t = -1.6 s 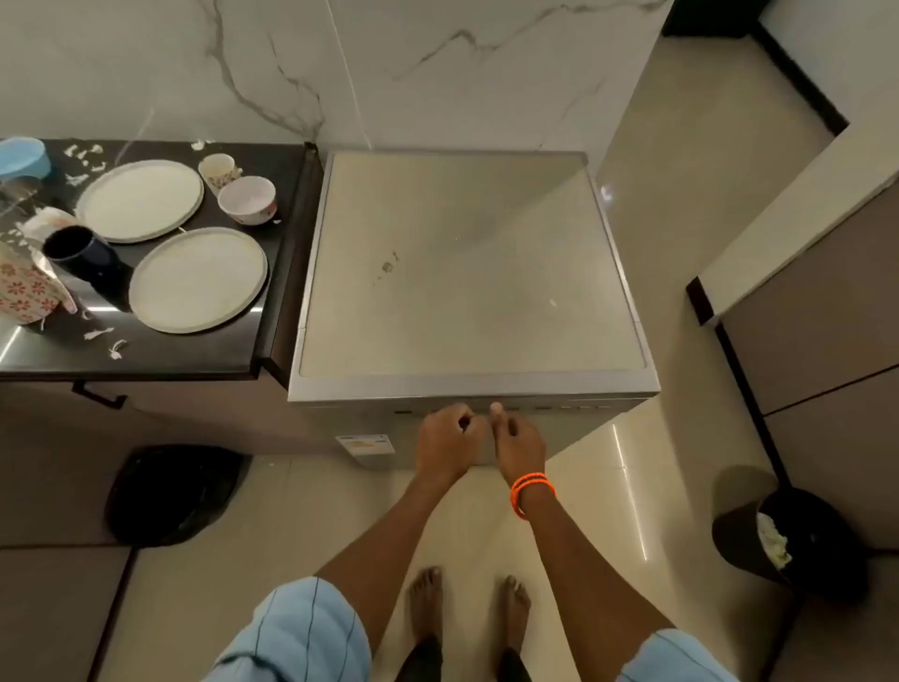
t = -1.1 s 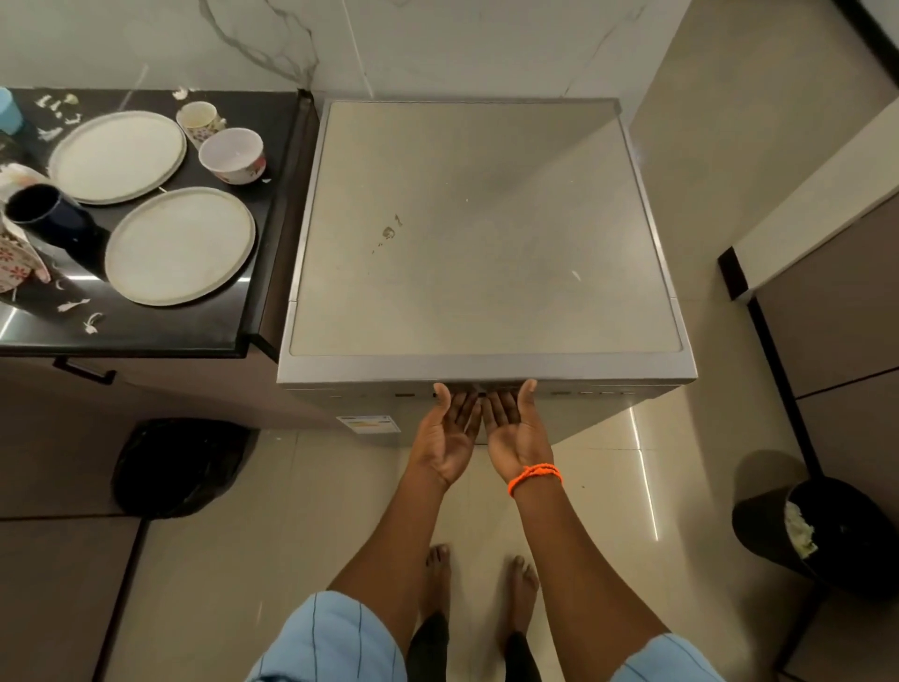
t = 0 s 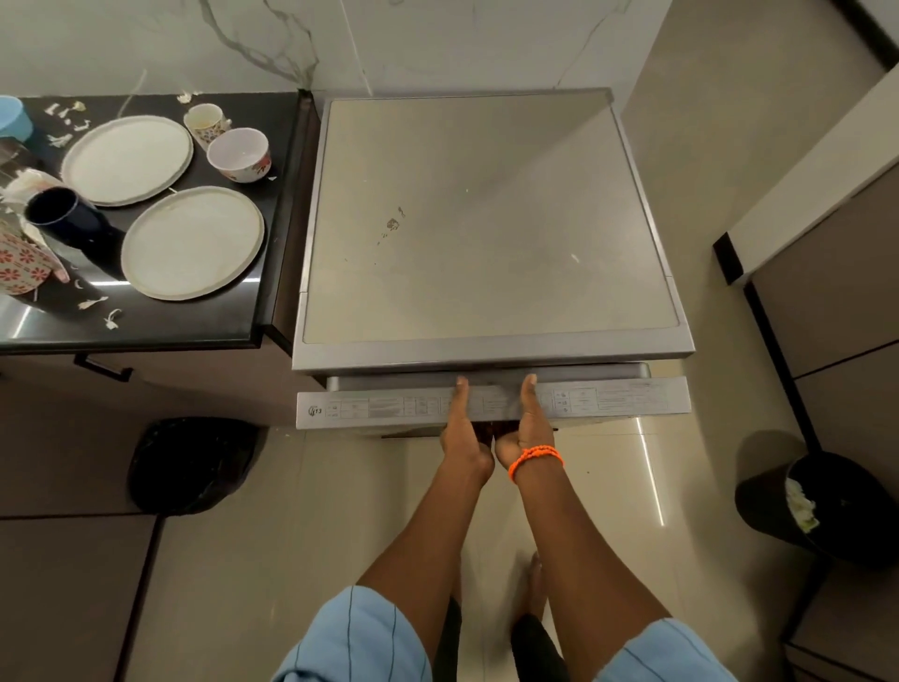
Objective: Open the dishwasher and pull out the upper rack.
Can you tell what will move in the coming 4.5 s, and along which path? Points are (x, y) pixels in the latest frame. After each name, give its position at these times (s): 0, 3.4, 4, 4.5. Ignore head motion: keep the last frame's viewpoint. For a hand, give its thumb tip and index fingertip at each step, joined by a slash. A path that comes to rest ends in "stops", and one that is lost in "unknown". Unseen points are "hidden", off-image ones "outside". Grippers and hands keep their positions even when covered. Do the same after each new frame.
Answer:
dishwasher door: (492, 405) (475, 521) stops
left hand: (470, 368)/(489, 388) (476, 675)/outside (458, 520)/(456, 531) (435, 360)/(442, 374)
right hand: (523, 373)/(501, 389) (505, 670)/(510, 681) (491, 528)/(490, 543) (514, 374)/(504, 401)

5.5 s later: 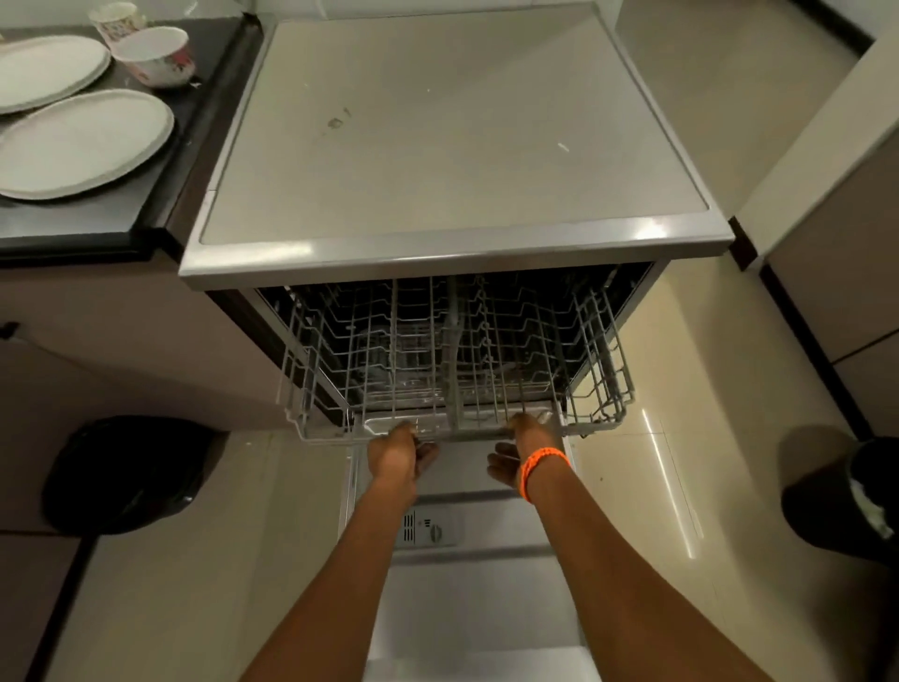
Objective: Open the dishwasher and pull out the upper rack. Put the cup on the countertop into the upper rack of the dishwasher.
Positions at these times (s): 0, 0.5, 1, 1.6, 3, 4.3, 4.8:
upper wire dishwasher rack: (454, 352) (461, 404) (462, 457) (464, 492) (446, 439) stops
left hand: (412, 430)/(416, 434) (423, 510)/(431, 513) (423, 621)/(429, 620) outside unknown
right hand: (509, 419)/(500, 434) (526, 501)/(513, 512) (535, 613)/(522, 622) (547, 675)/outside unknown

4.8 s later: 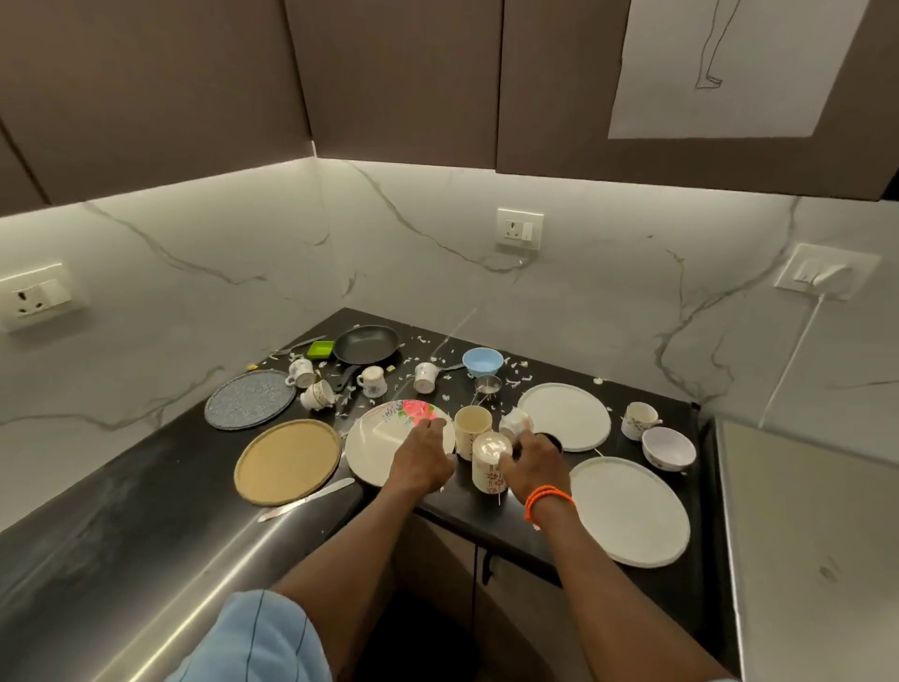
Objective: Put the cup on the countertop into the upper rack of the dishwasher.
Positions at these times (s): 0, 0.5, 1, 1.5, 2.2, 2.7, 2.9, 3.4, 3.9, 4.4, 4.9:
tall cream mug: (472, 430) (475, 426) (475, 440) (472, 421) (483, 360) (559, 392) (627, 429) outside outside outside outside
white mug with red flowers: (490, 463) (487, 463) (487, 463) (490, 461) (516, 415) (610, 440) (696, 494) outside outside outside outside
left hand: (453, 456)/(443, 419) (465, 436)/(483, 389) (479, 422)/(490, 418) (462, 433)/(474, 401) (482, 361)/(491, 361) (577, 395)/(572, 376) (651, 429)/(650, 413) outside outside outside outside
right hand: (502, 456)/(513, 442) (469, 460)/(494, 426) (468, 466)/(494, 429) (472, 456)/(497, 422) (499, 411)/(529, 387) (590, 428)/(627, 412) (674, 478)/(721, 472) outside outside outside outside

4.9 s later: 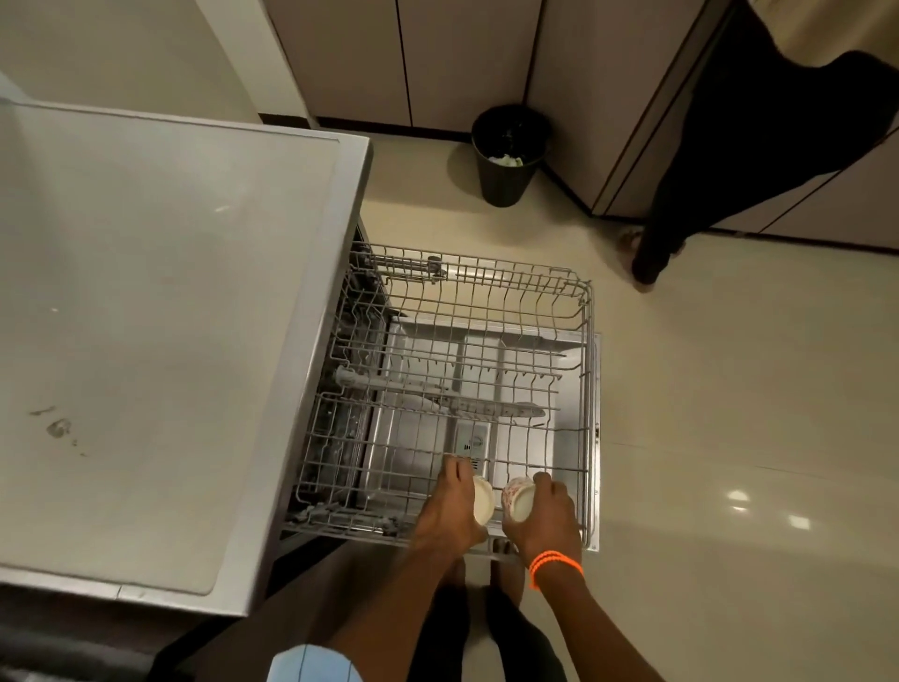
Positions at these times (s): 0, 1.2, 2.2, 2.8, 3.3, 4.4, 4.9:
left hand: (490, 534)/(473, 467) (494, 524)/(484, 469) outside outside outside outside outside
right hand: (504, 521)/(532, 484) (519, 519)/(538, 470) (188, 625)/(171, 552) outside outside outside outside

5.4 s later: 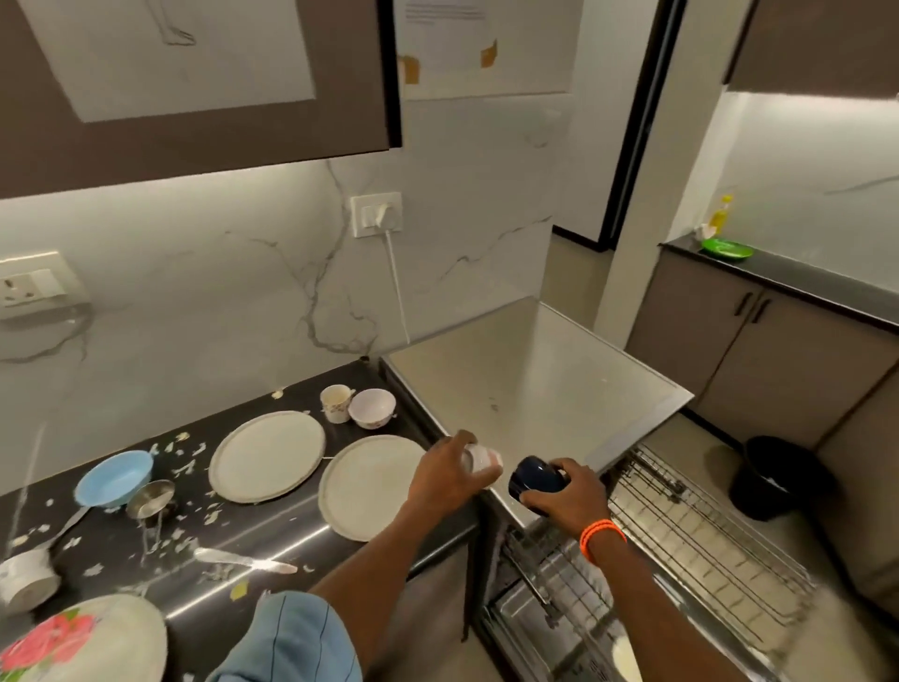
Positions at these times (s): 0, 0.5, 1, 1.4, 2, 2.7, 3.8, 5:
dark navy mug: (537, 481) (668, 577) (649, 620) (608, 599) (589, 610) (591, 609) (607, 611) (607, 611)
small white cup with pink print: (482, 461) (615, 531) (604, 572) (585, 573) (571, 583) (570, 581) (581, 578) (581, 578)
left hand: (502, 467)/(477, 442) (633, 550)/(617, 510) (613, 591)/(613, 550) (595, 588)/(586, 553) (572, 597)/(574, 562) (569, 598)/(574, 565) (507, 516)/(501, 512) outside
right hand: (521, 501)/(543, 471) (657, 597)/(673, 578) (636, 620)/(664, 612) (596, 598)/(621, 588) (582, 608)/(607, 597) (581, 601)/(610, 595) (530, 506)/(536, 484) (91, 622)/(89, 594)

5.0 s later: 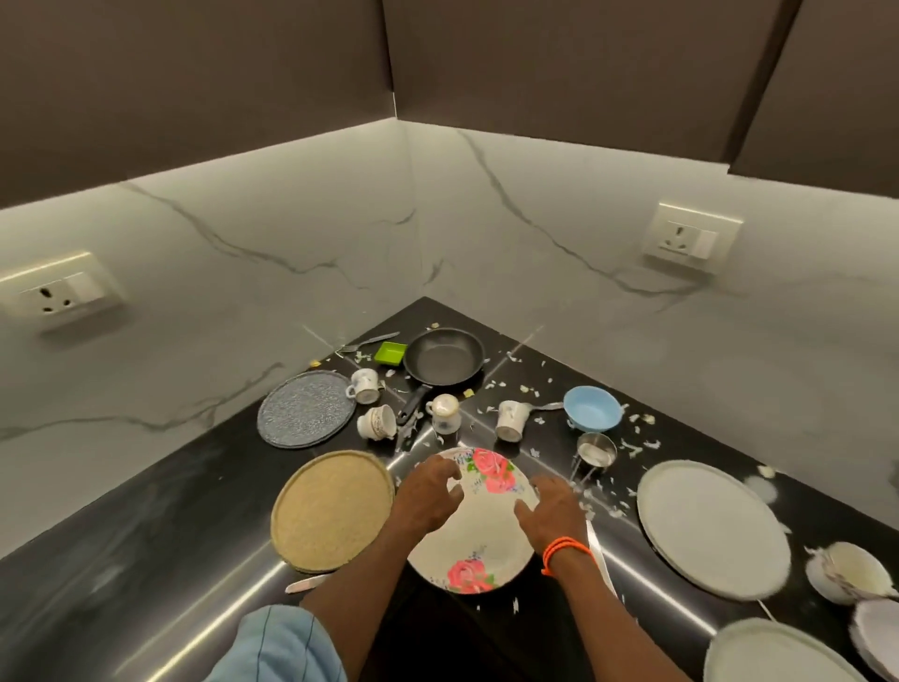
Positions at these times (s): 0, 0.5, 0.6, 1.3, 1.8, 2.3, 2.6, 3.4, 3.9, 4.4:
small white cup with blue print: (364, 385) (364, 385) (364, 385) (356, 376) (362, 375) (358, 371) (379, 369) (682, 583) outside outside
small white cup with brown band: (377, 423) (377, 423) (377, 423) (366, 417) (371, 419) (412, 413) (454, 445) outside outside outside
left hand: (459, 487)/(457, 474) (406, 456)/(402, 453) (391, 452)/(387, 446) (349, 397)/(352, 380) (377, 391)/(368, 378) (366, 368)/(350, 358) (385, 364)/(378, 360) (708, 609)/(697, 555) outside unknown
right hand: (516, 502)/(528, 480) (477, 452)/(483, 440) (463, 447)/(470, 432) (365, 427)/(367, 402) (361, 432)/(373, 408) (388, 416)/(412, 402) (438, 432)/(457, 434) outside outside unknown

